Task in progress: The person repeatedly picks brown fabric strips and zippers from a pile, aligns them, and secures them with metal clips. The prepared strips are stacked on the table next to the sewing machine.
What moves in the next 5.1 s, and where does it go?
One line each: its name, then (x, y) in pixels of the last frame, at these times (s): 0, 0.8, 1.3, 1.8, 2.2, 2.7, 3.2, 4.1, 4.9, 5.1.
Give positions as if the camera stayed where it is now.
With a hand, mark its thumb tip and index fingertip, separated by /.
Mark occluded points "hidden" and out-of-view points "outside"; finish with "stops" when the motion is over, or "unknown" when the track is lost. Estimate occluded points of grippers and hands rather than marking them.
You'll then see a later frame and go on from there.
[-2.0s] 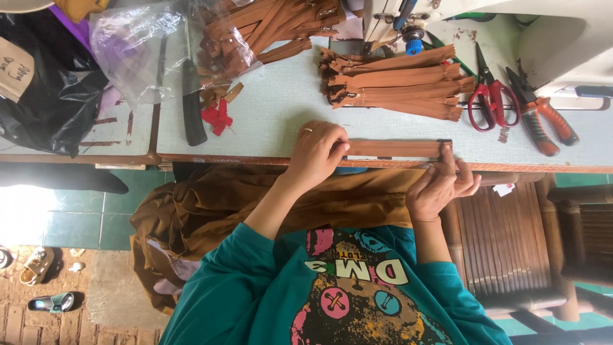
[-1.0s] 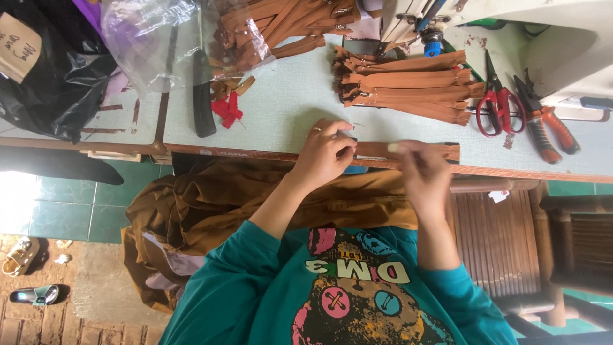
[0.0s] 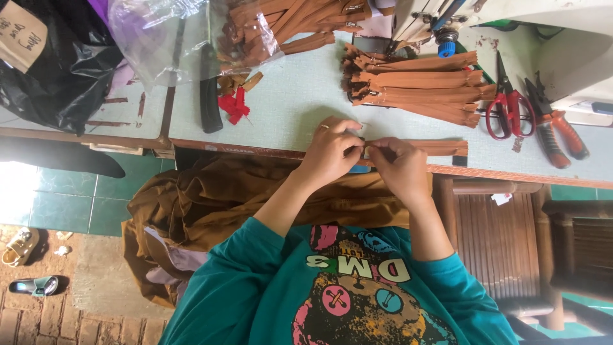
brown zipper: (403, 148) (402, 153) (426, 83) hidden hidden hidden hidden hidden hidden hidden
brown zipper: (291, 47) (291, 47) (291, 47) (289, 45) (305, 24) (375, 148) (394, 149) (406, 148) stops
small pale chalk piece: (368, 149) (409, 146) (448, 90) (432, 110) (441, 107) hidden hidden hidden hidden hidden
left hand: (358, 148)/(360, 147) (361, 148)/(362, 147) (394, 84)/(397, 76) (303, 49)/(309, 37) (307, 31)/(311, 19) (406, 154)/(419, 149) (393, 150)/(399, 142) (362, 147)/(371, 147) (456, 179)/(460, 159) (448, 164)/(451, 161)
right hand: (370, 148)/(370, 146) (416, 143)/(410, 136) (458, 82)/(449, 82) (443, 109)/(439, 109) (446, 118)/(428, 117) (436, 135)/(437, 130) (444, 152)/(455, 128) (469, 155)/(495, 131) (480, 150)/(502, 132) (483, 149)/(501, 133)

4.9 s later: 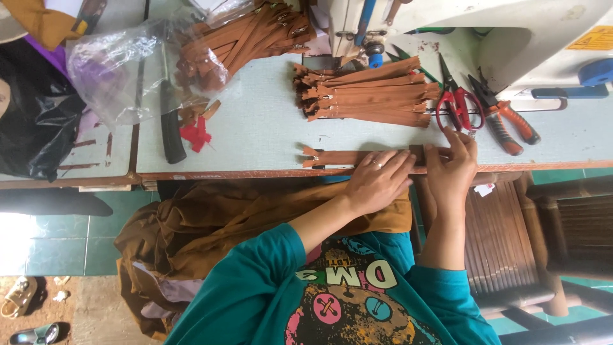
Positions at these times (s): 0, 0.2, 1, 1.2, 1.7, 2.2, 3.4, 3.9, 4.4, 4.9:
brown zipper: (362, 157) (364, 158) (366, 157) (365, 157) (366, 158) (365, 159) (355, 159) (350, 160) stops
left hand: (413, 179)/(413, 160) (405, 165)/(408, 162) (417, 168)/(420, 159) (415, 169)/(417, 160) (413, 169)/(417, 160) (379, 173)/(380, 163) (319, 160)/(321, 163) stops
right hand: (432, 148)/(449, 129) (434, 148)/(448, 130) (432, 150)/(451, 131) (430, 150)/(450, 131) (432, 149)/(454, 132) (425, 150)/(448, 134) (425, 151)/(446, 134) (339, 153)/(334, 149) (333, 150)/(332, 148) (329, 155)/(329, 152)

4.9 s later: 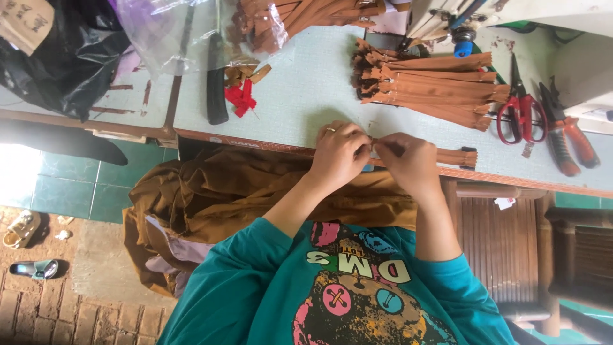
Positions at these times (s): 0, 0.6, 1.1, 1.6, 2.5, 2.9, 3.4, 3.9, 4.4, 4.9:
brown zipper: (408, 152) (405, 152) (417, 148) (441, 86) hidden hidden hidden hidden hidden hidden
brown zipper: hidden hidden hidden hidden outside (390, 89) (399, 144) (417, 148) (420, 154) (420, 155)
small pale chalk piece: hidden (421, 146) (440, 145) (472, 104) (458, 117) (456, 124) hidden hidden hidden hidden
left hand: (364, 146)/(367, 146) (362, 148)/(366, 146) (385, 134)/(394, 131) (381, 70)/(383, 57) outside (396, 85)/(372, 33) (401, 143)/(390, 118) (384, 148)/(389, 130) (381, 153)/(390, 134) (382, 154)/(387, 137)
right hand: (379, 143)/(378, 141) (426, 146)/(424, 142) (448, 145)/(441, 142) (472, 106)/(476, 104) (463, 120)/(466, 121) (459, 122)/(461, 119) (413, 139)/(420, 135) (442, 131)/(446, 134) (445, 167)/(446, 172) (447, 169)/(450, 173)

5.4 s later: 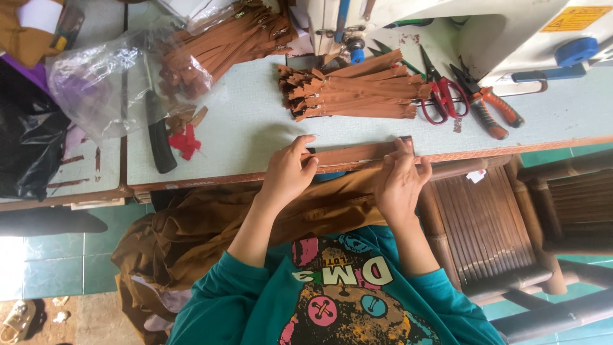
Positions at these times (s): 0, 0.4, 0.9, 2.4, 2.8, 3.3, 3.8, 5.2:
brown zipper: (351, 153) (352, 154) (350, 154) (348, 152) (350, 152) (347, 154) (346, 142) (364, 85)
small pale chalk piece: hidden hidden hidden (313, 154) (333, 153) (357, 150) (367, 143) (419, 103)
left hand: (317, 162)/(315, 141) (313, 161)/(313, 144) (311, 162)/(313, 160) (308, 160)/(309, 158) (308, 161)/(309, 157) (305, 161)/(308, 159) (318, 138)/(319, 139) (314, 74)/(308, 67)
right hand: (389, 156)/(391, 153) (388, 158)/(393, 160) (398, 156)/(400, 158) (316, 149)/(315, 147) (313, 156)/(313, 155) (359, 148)/(358, 146) (372, 137)/(366, 138) (427, 104)/(424, 103)

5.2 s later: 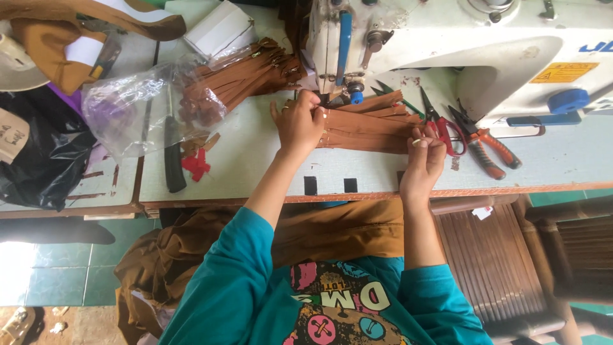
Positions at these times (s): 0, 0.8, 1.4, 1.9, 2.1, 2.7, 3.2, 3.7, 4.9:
brown zipper: hidden hidden hidden (252, 63) (240, 59) (256, 85) (317, 170) (348, 171) (352, 181)
small pale chalk piece: (417, 142) (403, 143) (388, 143) hidden hidden hidden hidden hidden hidden
left hand: (320, 111)/(315, 104) (259, 103)/(254, 90) (268, 57)/(271, 53) (262, 60)/(269, 63) (248, 47)/(254, 47) (239, 45)/(258, 33) (310, 149)/(318, 119) (309, 180)/(307, 158) (395, 201)/(396, 175)
right hand: (424, 144)/(422, 142) (415, 143)/(412, 143) (394, 142)/(395, 141) (399, 153)/(390, 153) (398, 146)/(392, 151) (391, 149)/(388, 156) (324, 182)/(325, 186) (384, 162)/(386, 157) (409, 173)/(426, 162)

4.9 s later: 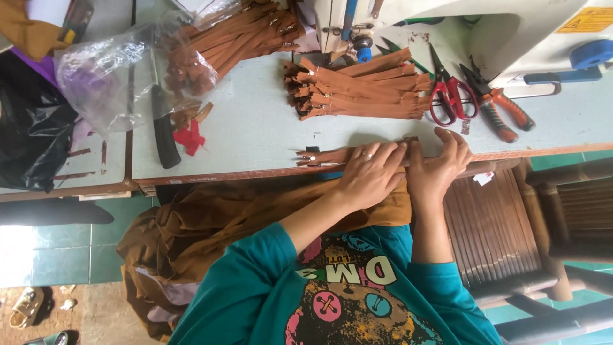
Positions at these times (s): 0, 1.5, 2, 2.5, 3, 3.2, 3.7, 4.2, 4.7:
small pale chalk piece: hidden hidden hidden (441, 130) (440, 132) (440, 133) (442, 132) (339, 149) (324, 152)
left hand: (403, 174)/(404, 147) (408, 158)/(416, 151) (412, 165)/(415, 151) (336, 170)/(335, 154) (314, 159)/(316, 163) (312, 158)/(313, 164) (315, 160)/(315, 159) stops
right hand: (417, 144)/(437, 131) (435, 143)/(448, 131) (422, 140)/(441, 130) (420, 141)/(439, 132) (420, 138)/(438, 132) (421, 139)/(438, 132) (421, 141)/(442, 132) (333, 155)/(335, 145) (329, 151)/(327, 143)

